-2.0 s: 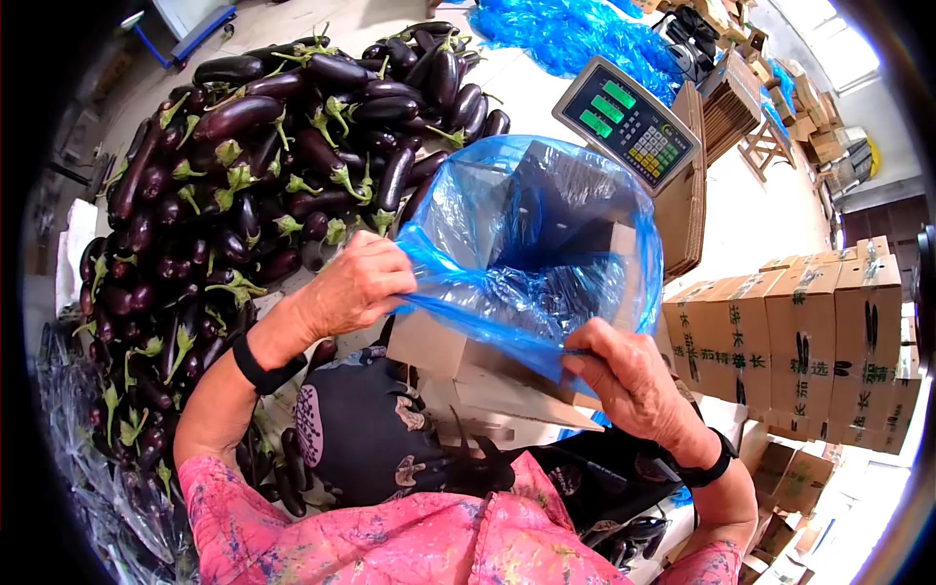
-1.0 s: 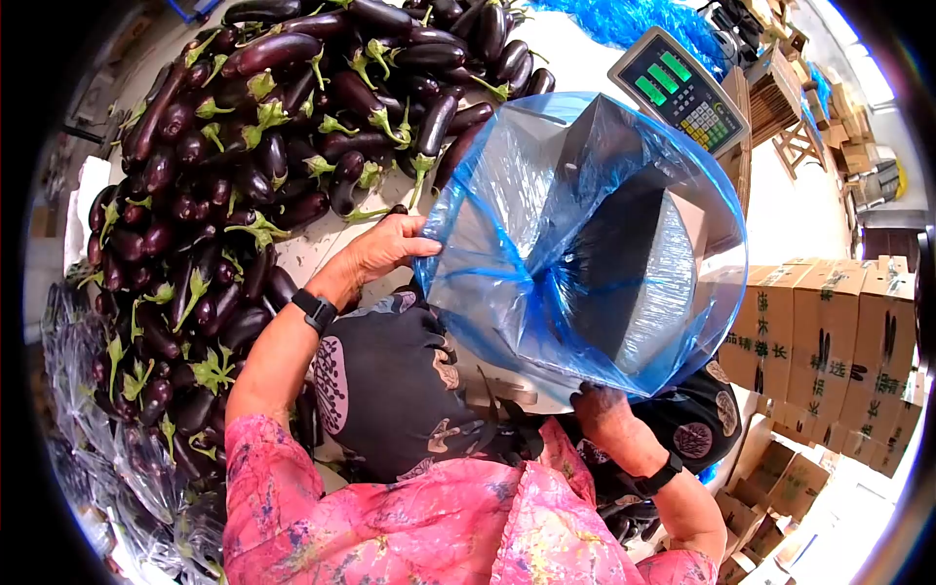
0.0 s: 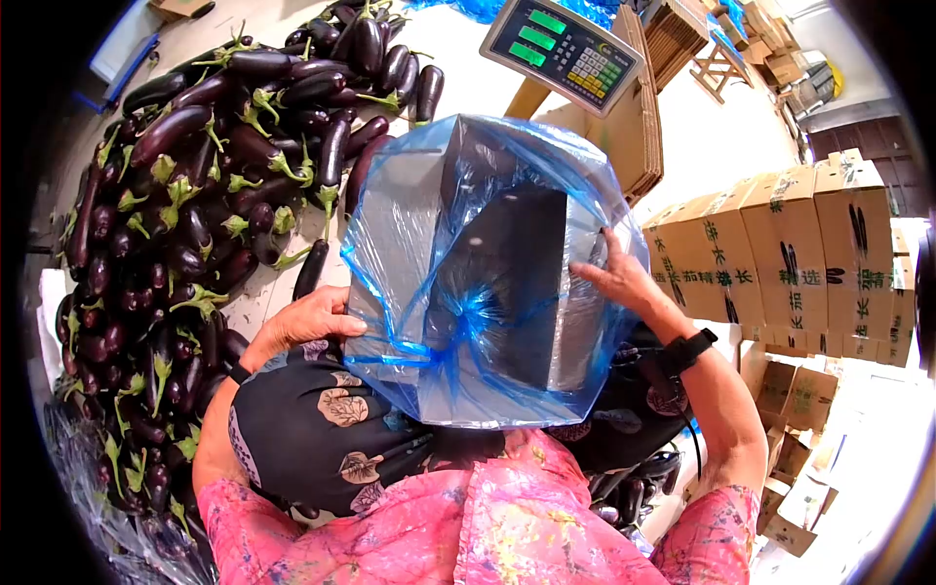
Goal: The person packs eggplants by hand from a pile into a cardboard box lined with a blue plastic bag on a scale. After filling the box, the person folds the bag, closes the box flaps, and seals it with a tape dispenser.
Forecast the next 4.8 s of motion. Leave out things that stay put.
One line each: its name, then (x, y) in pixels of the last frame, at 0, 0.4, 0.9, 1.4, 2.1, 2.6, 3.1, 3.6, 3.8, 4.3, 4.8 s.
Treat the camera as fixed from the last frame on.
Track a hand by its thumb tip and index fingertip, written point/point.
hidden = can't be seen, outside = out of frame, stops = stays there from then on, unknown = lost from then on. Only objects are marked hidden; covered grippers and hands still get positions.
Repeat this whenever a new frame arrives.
blue plastic liner bag: (490, 271) (496, 271) (483, 272) (485, 251) (445, 230) stops
open cardboard box: (494, 281) (499, 279) (498, 284) (513, 275) (466, 255) stops
plump dark eggplant: hidden hidden hidden hidden (299, 449) (287, 417) (320, 436) (335, 462) stops
plump purple eggplant: hidden hidden hidden hidden (273, 402) (273, 402) (273, 402) (276, 379) (259, 401) (189, 394) (391, 278)
left hand: (363, 329)/(375, 316) (372, 338)/(381, 328) (376, 337)/(379, 331) (323, 340)/(328, 336) (311, 460)/(284, 456) (269, 421)/(285, 411) (323, 456)/(305, 436) (331, 369)/(304, 364) (300, 380)/(304, 370) (239, 368)/(263, 339) (402, 266)/(411, 198)
right hand: (574, 265)/(606, 229) (595, 165)/(593, 165) (564, 181)/(554, 174) (595, 229)/(598, 222) (430, 307)/(432, 297) (442, 304)/(446, 292) (469, 297)/(473, 289) (534, 285)/(528, 287) (536, 279)/(526, 282) (493, 285)/(487, 275) (459, 167)/(427, 187)

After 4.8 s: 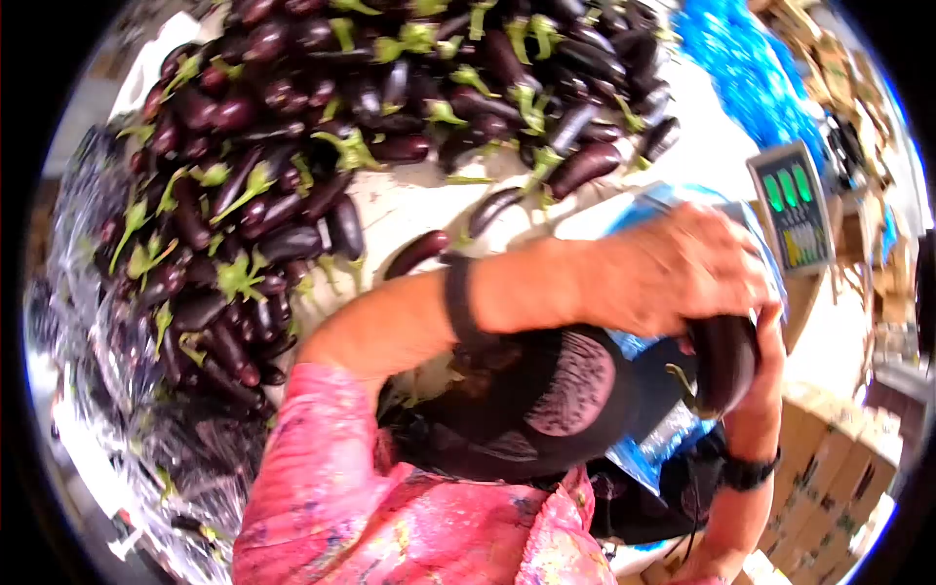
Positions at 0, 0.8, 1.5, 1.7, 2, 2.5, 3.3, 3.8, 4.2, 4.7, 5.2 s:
dark glossy eggplant: (347, 228) (347, 228) (742, 249) (703, 305) (677, 306) (644, 305) hidden hidden hidden hidden hidden
thick dark eggplant: (292, 244) (292, 244) (292, 244) (292, 244) (292, 244) (309, 248) (804, 261) (699, 364) hidden hidden hidden
left hand: (690, 327)/(763, 308) (364, 253)/(332, 253) (668, 312)/(705, 234) (536, 262)/(542, 229) (310, 254)/(310, 226) (300, 265)/(309, 223) (815, 311)/(814, 215) (664, 351)/(758, 301) (401, 308)/(400, 295) (286, 321)/(267, 309) (205, 326)/(196, 300)
right hand: (779, 304)/(716, 270) (614, 281)/(617, 265) (737, 256)/(711, 246) (705, 312)/(700, 291) (659, 302)/(655, 298) (640, 295)/(660, 295) (785, 336)/(771, 248) (744, 328)/(701, 313) (626, 323)/(607, 322) (585, 309)/(581, 312) (589, 315)/(591, 319)

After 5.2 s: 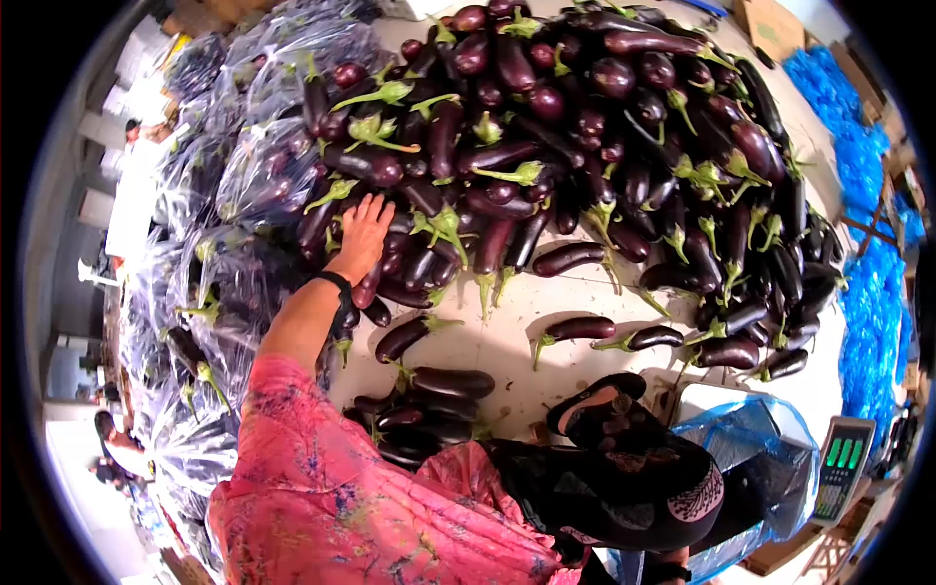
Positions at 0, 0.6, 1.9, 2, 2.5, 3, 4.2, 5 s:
thick dark eggplant: (377, 219) (490, 330) (678, 503) (683, 505) hidden hidden hidden hidden
long purple eggplant: (743, 317) (743, 317) (743, 317) (743, 317) (743, 317) (743, 317) (743, 317) (790, 371)
left hand: (376, 232)/(390, 207) (516, 336)/(523, 300) (652, 412)/(651, 401) (648, 412)/(645, 403) (621, 405)/(616, 406) (595, 395)/(594, 392) (648, 362)/(649, 342) (760, 347)/(750, 376)
right hand: (662, 461)/(659, 466) (742, 514)/(742, 501) (669, 504)/(706, 505) (674, 504)/(720, 491) (670, 503)/(697, 493) (701, 477)/(714, 483) (706, 477)/(716, 485) (759, 499)/(755, 488)

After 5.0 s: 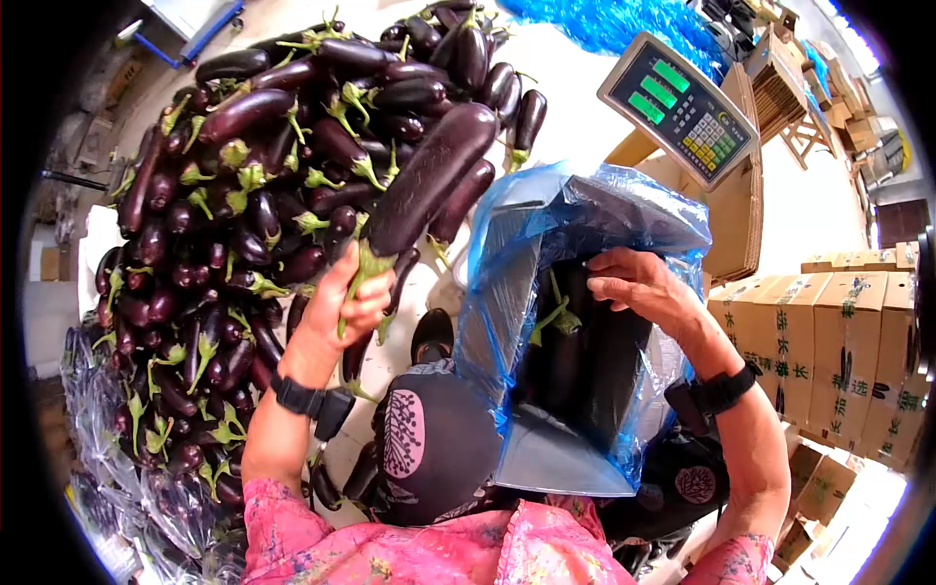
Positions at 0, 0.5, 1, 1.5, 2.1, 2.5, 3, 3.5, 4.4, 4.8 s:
long purple eggplant: (430, 178) (613, 279) (609, 325) (614, 336) hidden hidden hidden hidden hidden hidden
large dark purple eggplant: hidden hidden hidden hidden (159, 410) (209, 331) (217, 358) (377, 403) (286, 460) (379, 496)
left hand: (349, 240)/(387, 257) (586, 411)/(545, 314) (611, 361)/(592, 365) (603, 375)/(604, 310) (266, 458)/(275, 437) (223, 351)/(197, 339) (215, 409)/(229, 394) (286, 497)/(348, 437) (293, 505)/(277, 476) (379, 523)/(371, 507)
right hand: (591, 283)/(588, 267) (699, 247)/(639, 217) (680, 294)/(659, 286) (640, 319)/(644, 298) (588, 368)/(582, 343) (536, 386)/(530, 362) (511, 387)/(505, 365) (484, 434)/(455, 324) (560, 343)/(556, 323) (536, 370)/(535, 354)

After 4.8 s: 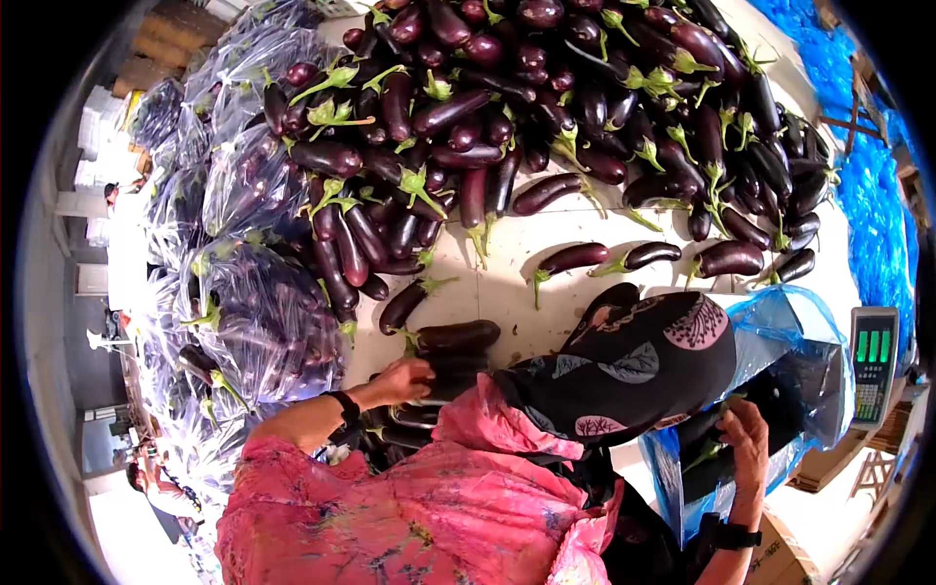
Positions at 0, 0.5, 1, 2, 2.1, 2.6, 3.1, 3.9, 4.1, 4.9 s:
long reddish-purple eggplant: (472, 195) (472, 195) (502, 246) (470, 282) (453, 303) stops
long dark eggplant with long stem: (503, 181) (503, 181) (503, 181) (503, 181) (503, 181) (503, 181) (525, 223) (792, 438) (775, 431) hidden
left hand: (425, 386)/(434, 368) (490, 214)/(467, 215) (472, 289)/(493, 292) (443, 316)/(440, 276) (428, 332)/(425, 297) (497, 229)/(482, 207) (496, 234)/(515, 245) (762, 441)/(755, 428) (758, 440)/(747, 424) (730, 470)/(744, 445)
right hand: (731, 414)/(727, 404) (722, 425)/(721, 415) (720, 409)/(717, 404) (707, 424)/(704, 414) (705, 426)/(703, 410) (704, 429)/(707, 413) (709, 423)/(709, 426) (782, 440)/(785, 429) (773, 439)/(778, 427) (733, 432)/(751, 397)

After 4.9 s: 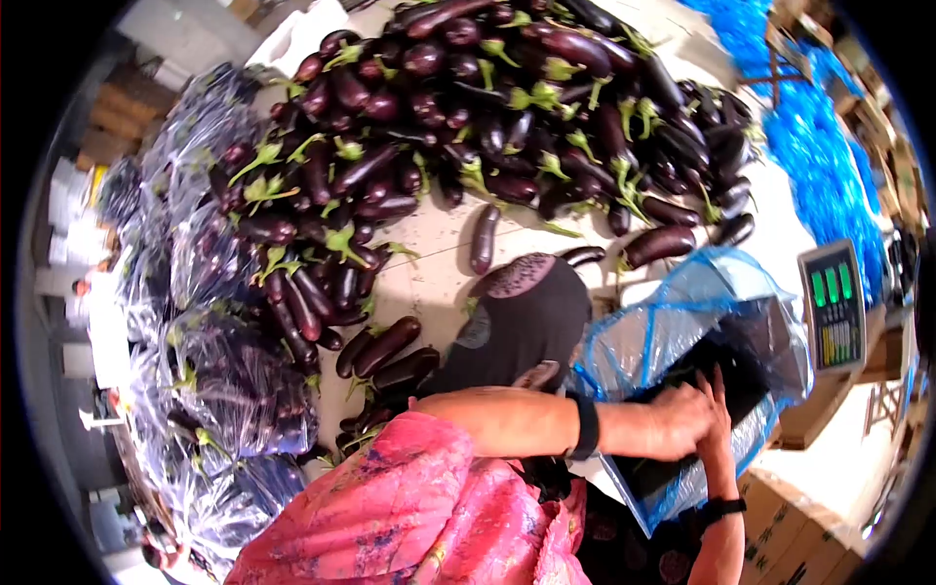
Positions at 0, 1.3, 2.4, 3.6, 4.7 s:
slightly curved purple eggplant: (484, 238) (465, 266) (713, 391) hidden hidden
small curved reddish eggplant: (500, 279) (500, 279) hidden (513, 274) (475, 218)
left hand: (684, 449)/(695, 421) (449, 270)/(468, 274) (675, 260)/(696, 245) (508, 292)/(501, 281) (345, 253)/(345, 222)
right hand: (686, 411)/(697, 373) (688, 406)/(699, 367) (722, 380)/(715, 372) (668, 391)/(683, 363) (661, 399)/(661, 389)

